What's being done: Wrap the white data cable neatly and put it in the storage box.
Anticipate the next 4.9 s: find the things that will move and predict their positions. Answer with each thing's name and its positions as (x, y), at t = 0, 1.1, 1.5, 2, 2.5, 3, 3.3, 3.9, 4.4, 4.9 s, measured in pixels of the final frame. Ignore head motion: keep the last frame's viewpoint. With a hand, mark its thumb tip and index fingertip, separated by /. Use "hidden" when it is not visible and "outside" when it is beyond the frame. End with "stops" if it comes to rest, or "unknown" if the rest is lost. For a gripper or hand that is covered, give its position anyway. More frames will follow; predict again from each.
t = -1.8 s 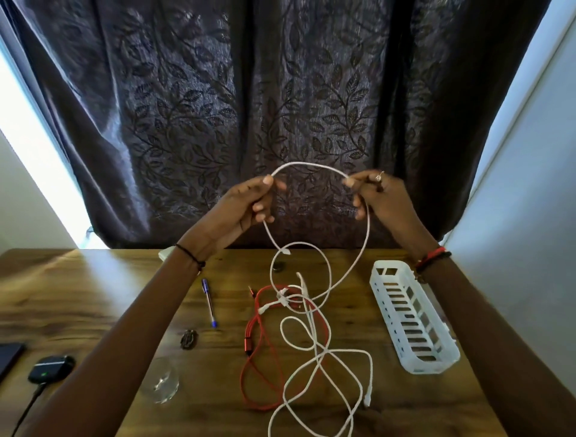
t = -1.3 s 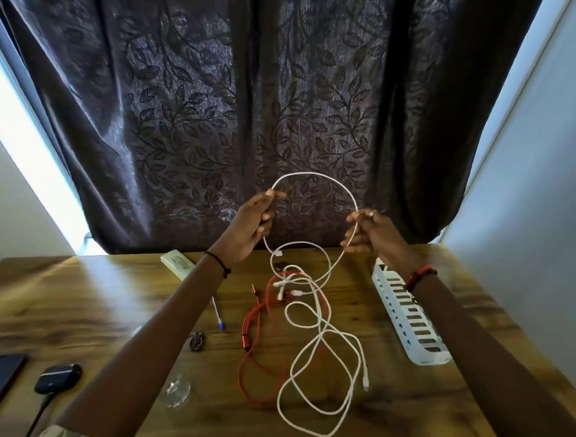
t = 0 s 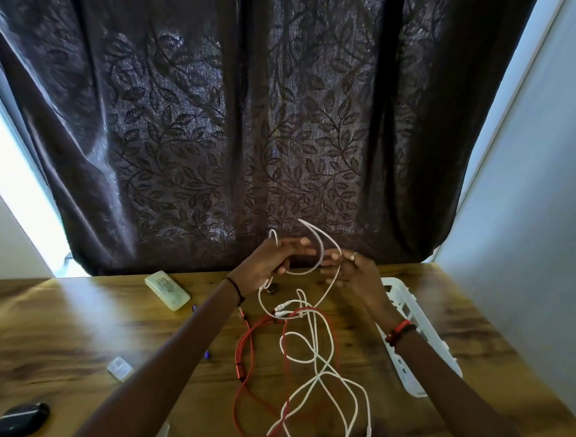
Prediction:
thin white data cable: (320, 243) (367, 221) (331, 228) (323, 212) (288, 227) (297, 327) (306, 321) (312, 250) (286, 237) (310, 219)
left hand: (304, 241)/(311, 243) (279, 249)/(298, 257) (272, 200)/(290, 216) (351, 292)/(355, 293) (325, 242)/(330, 249) (285, 252)/(290, 272) (313, 252)/(312, 271) (282, 203)/(308, 204) (288, 199)/(298, 190) (293, 220)/(313, 225)
right hand: (333, 253)/(325, 256) (385, 188)/(376, 194) (366, 222)/(356, 226) (338, 183)/(324, 182) (327, 290)/(320, 282) (329, 314)/(330, 316) (314, 262)/(302, 246) (311, 216)/(306, 218) (284, 244)/(291, 249) (322, 203)/(309, 201)

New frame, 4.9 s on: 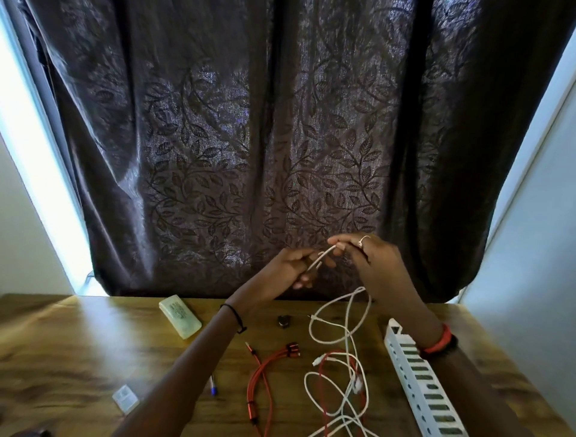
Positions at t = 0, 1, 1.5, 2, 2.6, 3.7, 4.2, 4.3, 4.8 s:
thin white data cable: (328, 257) (299, 259) (314, 270) (303, 261) (290, 259) (311, 299) (285, 266) (283, 271) (293, 278)
left hand: (311, 256)/(331, 263) (301, 228)/(311, 216) (303, 261)/(302, 280) (286, 238)/(297, 248) (276, 230)/(289, 224) (312, 281)/(327, 299) (272, 249)/(288, 240) (274, 250)/(286, 242) (310, 283)/(307, 282)
right hand: (342, 242)/(328, 239) (305, 280)/(306, 280) (327, 258)/(321, 249) (320, 259)/(320, 256) (307, 293)/(310, 294) (332, 302)/(316, 271) (318, 318)/(308, 306) (320, 335)/(308, 319) (337, 343)/(321, 317)

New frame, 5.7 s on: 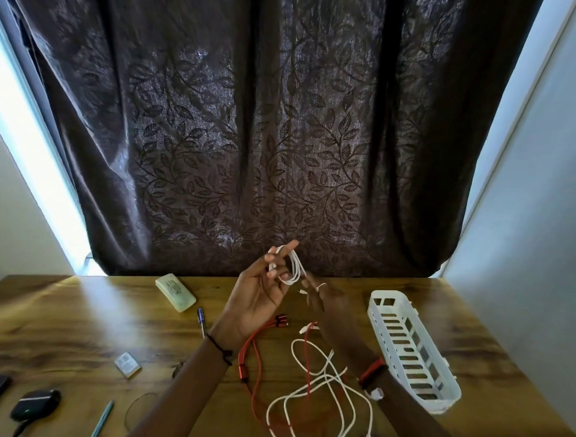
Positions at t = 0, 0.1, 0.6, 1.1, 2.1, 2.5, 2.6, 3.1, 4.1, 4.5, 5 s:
thin white data cable: (291, 267) (287, 265) (281, 267) (291, 287) (313, 282) (314, 289) (314, 296) (305, 282) (314, 274) (307, 275) (307, 279)
left hand: (282, 253)/(300, 246) (278, 250)/(294, 241) (292, 273)/(298, 266) (298, 294)/(305, 292) (309, 280)/(319, 290) (311, 281)/(320, 291) (309, 283)/(318, 293) (298, 261)/(308, 273) (307, 273)/(319, 275) (300, 273)/(310, 276) (298, 277)/(311, 281)
right hand: (301, 285)/(306, 286) (294, 293)/(295, 294) (286, 321)/(279, 327) (324, 313)/(328, 309) (318, 286)/(319, 257) (324, 283)/(315, 272) (322, 280)/(313, 274) (312, 273)/(300, 280) (326, 271)/(319, 272) (332, 272)/(328, 274) (318, 276)/(316, 271)

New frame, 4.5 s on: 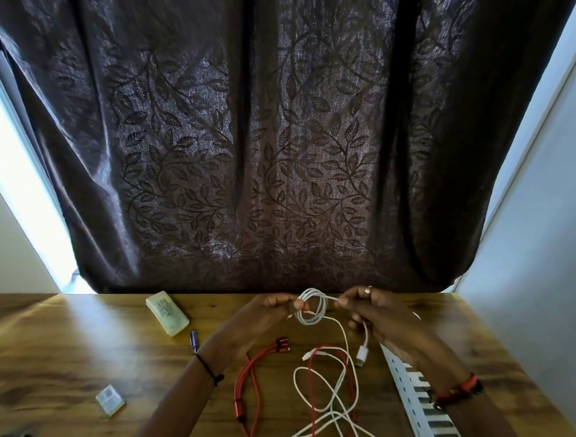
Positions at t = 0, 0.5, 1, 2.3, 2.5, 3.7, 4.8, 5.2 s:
thin white data cable: (311, 305) (311, 308) (312, 309) (304, 311) (309, 313) (299, 326) (298, 323) (292, 317)
left hand: (303, 303)/(315, 306) (301, 308)/(316, 311) (304, 314)/(316, 317) (295, 311)/(298, 316) (299, 314)/(303, 316) (298, 336)/(303, 335) (299, 338)/(308, 326) (295, 327)/(307, 320)
right hand: (340, 302)/(335, 304) (324, 305)/(321, 297) (325, 298)/(325, 288) (324, 334)/(313, 323) (324, 345)/(316, 340) (311, 325)/(311, 314) (295, 326)/(298, 297) (298, 323)/(307, 306)

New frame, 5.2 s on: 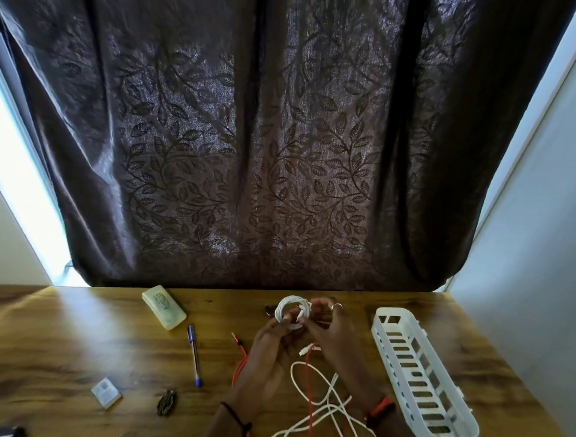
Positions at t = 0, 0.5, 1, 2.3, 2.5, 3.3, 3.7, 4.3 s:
thin white data cable: (293, 311) (307, 340) (350, 336) (394, 333) (389, 333) (384, 345) stops
thick white data cable: (320, 410) (320, 410) (320, 410) (320, 410) (320, 410) (320, 410) (324, 409) (341, 337)
red multi-head charging cable: (241, 368) (241, 368) (241, 368) (241, 368) (241, 368) (241, 368) (273, 396) (244, 398)
left hand: (296, 321)/(308, 314) (298, 338)/(308, 335) (341, 337)/(344, 328) (400, 365)/(390, 355) (394, 369)/(380, 356) (324, 358)/(329, 333) (317, 323)/(320, 331) (306, 266)/(314, 277)
right hand: (299, 316)/(308, 300) (307, 324)/(310, 309) (359, 331)/(359, 323) (406, 327)/(398, 325) (399, 321)/(390, 319) (342, 342)/(337, 340) (339, 324)/(337, 326) (328, 282)/(327, 284)

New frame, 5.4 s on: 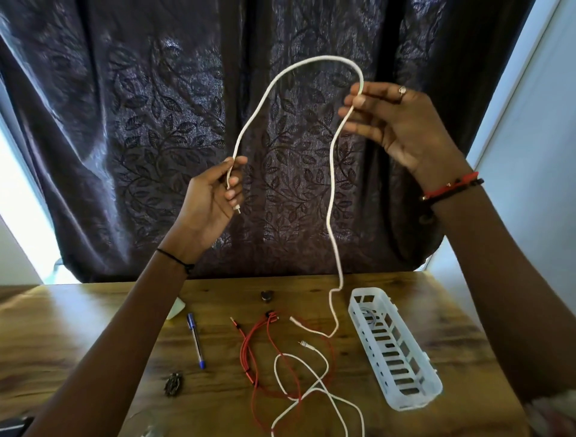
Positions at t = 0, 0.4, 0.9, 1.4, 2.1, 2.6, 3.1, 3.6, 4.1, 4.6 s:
thick white data cable: (335, 144) (336, 159) (300, 237) (301, 293) (294, 235) (286, 215) (276, 196) (266, 231) (278, 208) (267, 198)
left hand: (231, 163)/(248, 162) (228, 157)/(246, 144) (258, 156)/(284, 155) (267, 172)/(283, 168) (287, 213)/(298, 222) (296, 204)/(287, 227) (260, 175)/(291, 160) (259, 181)/(269, 169) (269, 200)/(278, 229) (251, 172)/(281, 164)
right hand: (355, 103)/(351, 93) (336, 158)/(331, 152) (297, 188)/(297, 172) (282, 229)/(284, 238) (300, 229)/(299, 227) (302, 201)/(291, 194) (295, 211)/(289, 225) (280, 254)/(284, 260) (300, 187)/(292, 189) (288, 184)/(281, 183)

